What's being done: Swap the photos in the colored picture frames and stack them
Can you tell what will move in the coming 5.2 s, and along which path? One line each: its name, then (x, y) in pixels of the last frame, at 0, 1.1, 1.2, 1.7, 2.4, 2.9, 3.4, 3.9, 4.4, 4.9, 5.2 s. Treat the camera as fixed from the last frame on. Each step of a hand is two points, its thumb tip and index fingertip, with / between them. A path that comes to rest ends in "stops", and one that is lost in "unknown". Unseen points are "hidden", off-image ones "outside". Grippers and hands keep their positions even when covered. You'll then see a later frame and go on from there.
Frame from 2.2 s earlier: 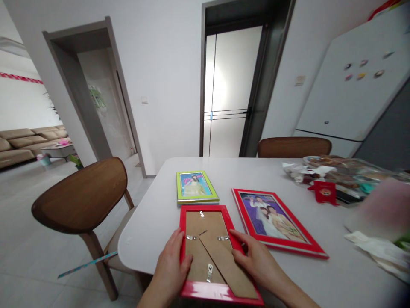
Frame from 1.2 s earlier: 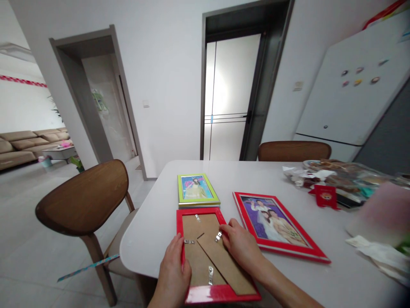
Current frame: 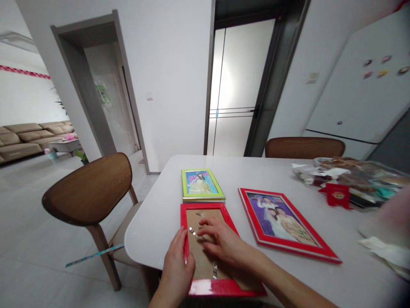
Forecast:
red picture frame: (213, 246) (219, 248) (219, 248) (217, 247) (222, 244) (221, 248) stops
brown backing board with stand: (210, 246) (197, 235) (183, 236) (158, 244) (153, 244) stops
photo of couple in red dress and suit: hidden (221, 228) (221, 228) (216, 242) (189, 234) (184, 241) (185, 239) (187, 220) (228, 241) (227, 240) (224, 240)
left hand: (187, 254)/(187, 230) (179, 230)/(183, 227) (166, 229)/(170, 230) (145, 236)/(141, 225) (179, 237)/(174, 218) (161, 254)/(160, 239) (185, 271)/(187, 242) (183, 238)/(181, 220) (199, 250)/(193, 230) (209, 272)/(209, 245) (211, 276)/(211, 249)
right hand: (207, 248)/(199, 242) (216, 239)/(210, 223) (224, 233)/(221, 219) (239, 235)/(234, 215) (241, 227)/(240, 209) (242, 236)/(238, 227) (203, 233)/(204, 218) (205, 220)/(199, 216) (237, 225)/(230, 213) (233, 225)/(225, 213) (231, 224)/(222, 214)

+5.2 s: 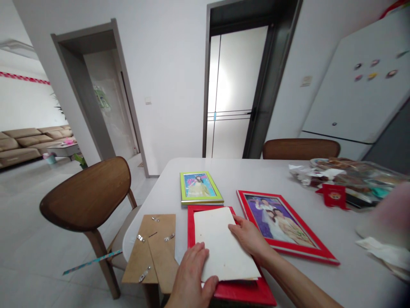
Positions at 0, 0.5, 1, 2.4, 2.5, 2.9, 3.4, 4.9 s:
brown backing board with stand: (152, 247) (152, 247) (153, 248) (220, 241) (220, 241) (222, 240) (221, 241) (220, 243)
left hand: (210, 279)/(209, 252) (206, 275)/(208, 251) (135, 278)/(142, 252) (214, 277)/(214, 256) (217, 281)/(215, 256) (218, 300)/(212, 265) (217, 299)/(212, 275) (215, 300)/(212, 283)
right hand: (228, 226)/(220, 216) (228, 226)/(230, 220) (199, 235)/(203, 220) (231, 260)/(224, 237) (232, 261)/(225, 240) (232, 236)/(227, 228) (227, 233)/(221, 222) (224, 261)/(213, 263)

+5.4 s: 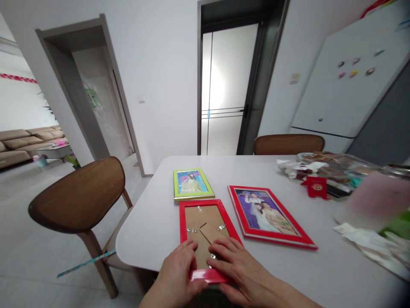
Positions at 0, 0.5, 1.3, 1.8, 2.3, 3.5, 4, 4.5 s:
red picture frame: (209, 239) (209, 240) (241, 217) (269, 211) stops
photo of couple in red dress and suit: hidden hidden (243, 212) (269, 208) stops
green picture frame: (192, 183) (192, 183) (192, 183) (192, 183) (192, 183) (207, 245) (206, 252) (207, 252)
left hand: (204, 286)/(200, 271) (209, 295)/(206, 267) (240, 226)/(215, 202) (255, 232)/(250, 210) (197, 207)/(191, 197) (234, 291)/(235, 260) (183, 254)/(180, 231) (182, 253)/(181, 231)
right hand: (223, 287)/(208, 268) (227, 280)/(210, 251) (259, 218)/(250, 208) (286, 207)/(278, 200) (220, 206)/(215, 194) (229, 231)/(232, 212) (230, 251)/(222, 238) (222, 233)/(216, 234)

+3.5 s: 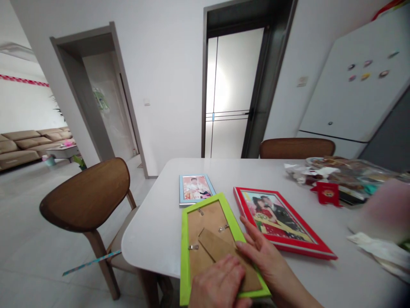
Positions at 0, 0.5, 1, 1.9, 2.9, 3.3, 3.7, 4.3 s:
green picture frame: (215, 249) (213, 257) (213, 257) (212, 256) (212, 255) (210, 255) (211, 260) (212, 253)
light brown backing board with stand: (215, 246) (212, 250) (211, 250) (209, 252) (208, 248) (206, 248) (201, 242) (152, 242)
left hand: (243, 299)/(243, 267) (189, 257)/(185, 234) (187, 256)/(186, 234) (183, 256)/(186, 233) (183, 257)/(186, 232) (182, 257)/(184, 232) (191, 241)/(189, 230) (143, 234)/(144, 237)
right hand: (237, 236)/(240, 216) (237, 257)/(229, 243) (228, 238)/(222, 239) (199, 220)/(196, 220) (216, 285)/(207, 279) (214, 266)/(205, 250) (212, 253)/(202, 237) (235, 248)/(230, 228)

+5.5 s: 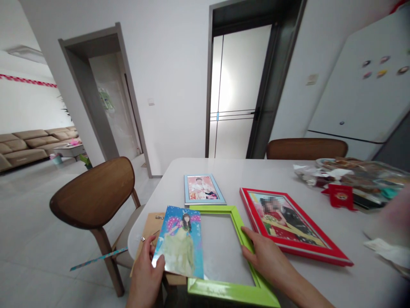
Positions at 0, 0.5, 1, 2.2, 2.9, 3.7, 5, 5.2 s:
light brown backing board with stand: (153, 237) (153, 237) (153, 237) (153, 237) (161, 243) (222, 242) (219, 240) (218, 237)
blue photo of girl in yellow dress: (181, 241) (182, 243) (181, 242) (221, 244) (221, 243) hidden hidden hidden
left hand: (160, 253)/(157, 235) (161, 256)/(161, 245) (181, 276)/(190, 243) (202, 276)/(204, 249) (145, 275)/(151, 246) (212, 280)/(212, 254) (218, 304)/(211, 265) (218, 302)/(210, 273)
right hand: (245, 245)/(241, 228) (243, 246)/(239, 232) (195, 232)/(188, 225) (231, 226)/(223, 217) (183, 262)/(181, 241) (245, 273)/(233, 254) (209, 214)/(208, 215) (209, 210)/(210, 212)

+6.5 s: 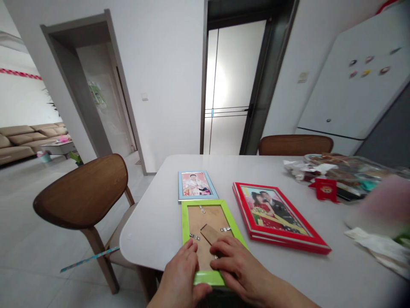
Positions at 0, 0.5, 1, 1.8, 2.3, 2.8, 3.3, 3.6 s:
green picture frame: (211, 240) (212, 238) (238, 218) (272, 205) (275, 209) stops
blue photo of girl in yellow dress: hidden hidden (241, 215) (272, 204) (274, 206) stops
light blue picture frame with photo: (197, 186) (197, 186) (197, 186) (197, 186) (202, 211) (200, 218) (196, 230) (199, 237)
left hand: (205, 292)/(202, 270) (215, 289)/(212, 269) (245, 239)/(219, 218) (236, 213)/(228, 200) (211, 251)/(206, 227) (209, 254)/(209, 237) (173, 251)/(167, 232) (178, 267)/(176, 244)
right hand: (222, 268)/(214, 273) (242, 241)/(233, 226) (251, 227)/(235, 216) (299, 205)/(293, 196) (230, 235)/(222, 217) (231, 233)/(226, 213) (206, 251)/(200, 232) (210, 257)/(200, 241)

